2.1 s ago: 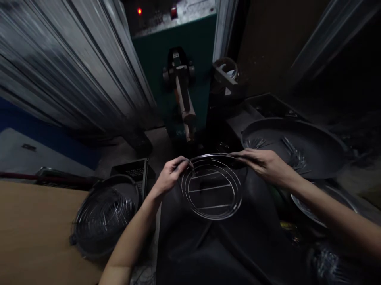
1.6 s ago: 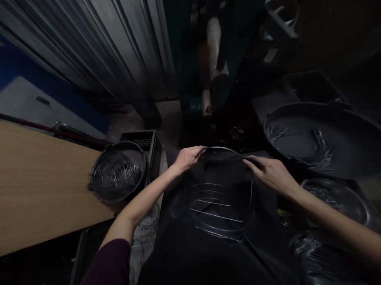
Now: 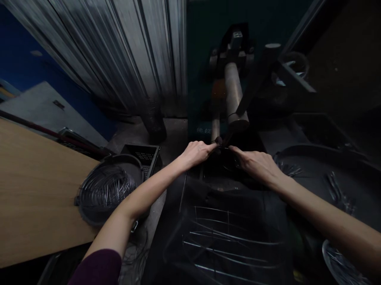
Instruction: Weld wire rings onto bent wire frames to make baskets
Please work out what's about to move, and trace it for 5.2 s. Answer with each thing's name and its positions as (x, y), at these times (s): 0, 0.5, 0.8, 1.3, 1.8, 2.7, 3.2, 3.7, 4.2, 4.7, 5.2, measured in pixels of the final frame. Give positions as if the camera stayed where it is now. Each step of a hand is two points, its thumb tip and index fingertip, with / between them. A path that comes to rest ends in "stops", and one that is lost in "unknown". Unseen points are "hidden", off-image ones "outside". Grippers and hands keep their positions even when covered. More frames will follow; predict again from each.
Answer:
wire basket with handle: (226, 226) (230, 228) (232, 226) (224, 219) (221, 216) (208, 175) (221, 173) (206, 164) (203, 160) (201, 160) (198, 157)
left hand: (210, 151)/(217, 145) (215, 149)/(215, 146) (217, 148)/(214, 147) (210, 148)/(207, 150) (207, 150)/(207, 150) (181, 168)/(184, 179) (192, 162)/(195, 167) (179, 158)/(184, 160) (177, 156)/(183, 156) (177, 151)/(182, 152) (175, 147)/(180, 153)
right hand: (241, 158)/(230, 147) (237, 154)/(231, 147) (238, 152)/(236, 150) (234, 151)/(234, 152) (248, 164)/(244, 171) (357, 263)/(360, 260) (354, 251)/(353, 249) (236, 162)/(236, 163) (227, 156)/(229, 157) (224, 151)/(228, 152) (233, 156)/(238, 158)

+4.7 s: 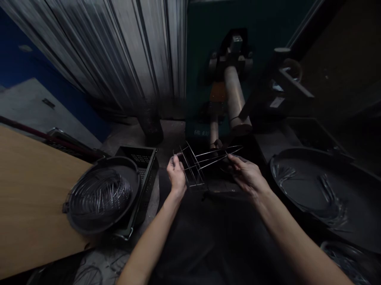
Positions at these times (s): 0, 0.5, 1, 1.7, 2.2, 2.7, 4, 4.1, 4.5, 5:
wire basket with handle: (201, 162) (198, 159) (195, 174) (211, 183) (210, 172) (203, 168) (200, 161) (201, 162) (199, 160) (195, 164)
left hand: (176, 153)/(181, 154) (174, 149)/(179, 155) (184, 180)/(189, 179) (181, 171)/(184, 175) (187, 166)/(191, 167) (183, 164)/(186, 167) (178, 157)/(183, 159) (179, 156)/(184, 159) (178, 153)/(182, 155) (175, 154)/(181, 157)
right hand: (225, 153)/(229, 154) (235, 158)/(239, 160) (211, 171)/(210, 171) (245, 217)/(237, 211) unknown

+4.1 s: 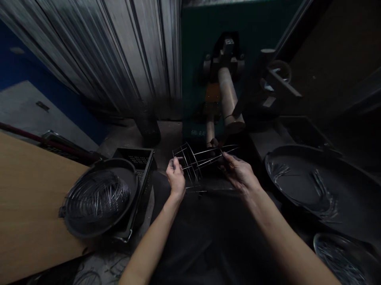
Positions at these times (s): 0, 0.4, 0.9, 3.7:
left hand: (176, 156)/(181, 159) (175, 153)/(180, 155) (173, 154)/(178, 157) (105, 163)/(116, 164)
right hand: (222, 153)/(225, 153) (228, 156)/(231, 158) (251, 174)/(252, 172) (226, 205)/(223, 192)

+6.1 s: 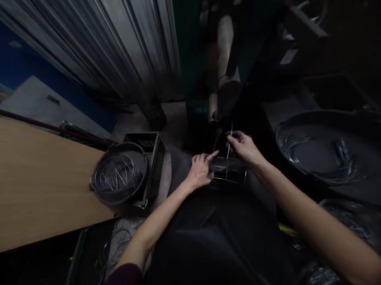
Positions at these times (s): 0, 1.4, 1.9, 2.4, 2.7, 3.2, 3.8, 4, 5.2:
wire ring basket: (227, 170) (216, 133) (215, 138) (215, 138) (215, 138) (215, 138) (215, 138) (219, 138) (216, 140)
bent wire handle: (229, 146) (227, 126) (220, 128) (220, 128) (220, 128) (220, 128) (220, 128) hidden hidden
bent wire handle: hidden hidden hidden hidden (377, 122) (307, 123) (246, 104) (228, 121) (229, 112)
left hand: (214, 175)/(214, 152) (208, 134)/(199, 107) (190, 144)/(174, 122) (215, 169)/(217, 158) (307, 168)/(311, 160) (301, 159)/(296, 162) (212, 139)/(211, 127) (205, 133)/(199, 110) (201, 138)/(194, 116)
right hand: (225, 133)/(228, 135) (215, 99)/(223, 104) (282, 118)/(286, 119) (316, 159)/(325, 162) (362, 130)/(372, 133) (320, 90)/(335, 95) (240, 101)/(239, 110) (226, 99)/(231, 102) (228, 91)/(232, 94)

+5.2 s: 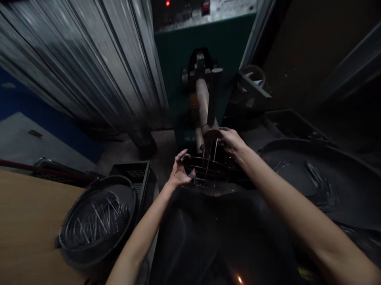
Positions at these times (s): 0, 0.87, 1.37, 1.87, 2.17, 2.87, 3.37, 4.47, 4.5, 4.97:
wire ring basket: (208, 173) (223, 231) (221, 226) (223, 222) (220, 220) (216, 176) (211, 167) (206, 169) stops
left hand: (194, 171)/(185, 151) (242, 217)/(246, 206) (235, 201)/(238, 200) (229, 199)/(223, 200) (210, 252)/(221, 233) (206, 182)/(198, 163) (200, 170)/(189, 153) (194, 166)/(185, 152) stops
right hand: (212, 130)/(216, 132) (211, 166)/(207, 165) unknown

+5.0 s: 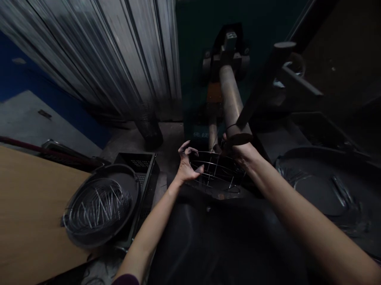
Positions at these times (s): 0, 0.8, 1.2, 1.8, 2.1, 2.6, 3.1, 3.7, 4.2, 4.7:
wire ring basket: (217, 171) (227, 199) (236, 208) outside outside outside (238, 259) (236, 249) (233, 246) (227, 239)
left hand: (204, 166)/(196, 151) (209, 215)/(212, 182) (235, 212)/(237, 216) (226, 206)/(224, 212) (213, 201)/(222, 193) (213, 188)/(222, 180) (211, 163)/(213, 160) (211, 159)/(212, 157) (211, 159)/(208, 160) (210, 157)/(207, 158)
right hand: (217, 137)/(223, 136) (234, 167)/(234, 172) (289, 215)/(273, 193) (278, 243)/(263, 235) (257, 215)/(251, 210) (256, 198)/(236, 181) (246, 169)/(230, 156) (241, 164)/(230, 155) (236, 161)/(239, 164) (244, 171)/(242, 177)

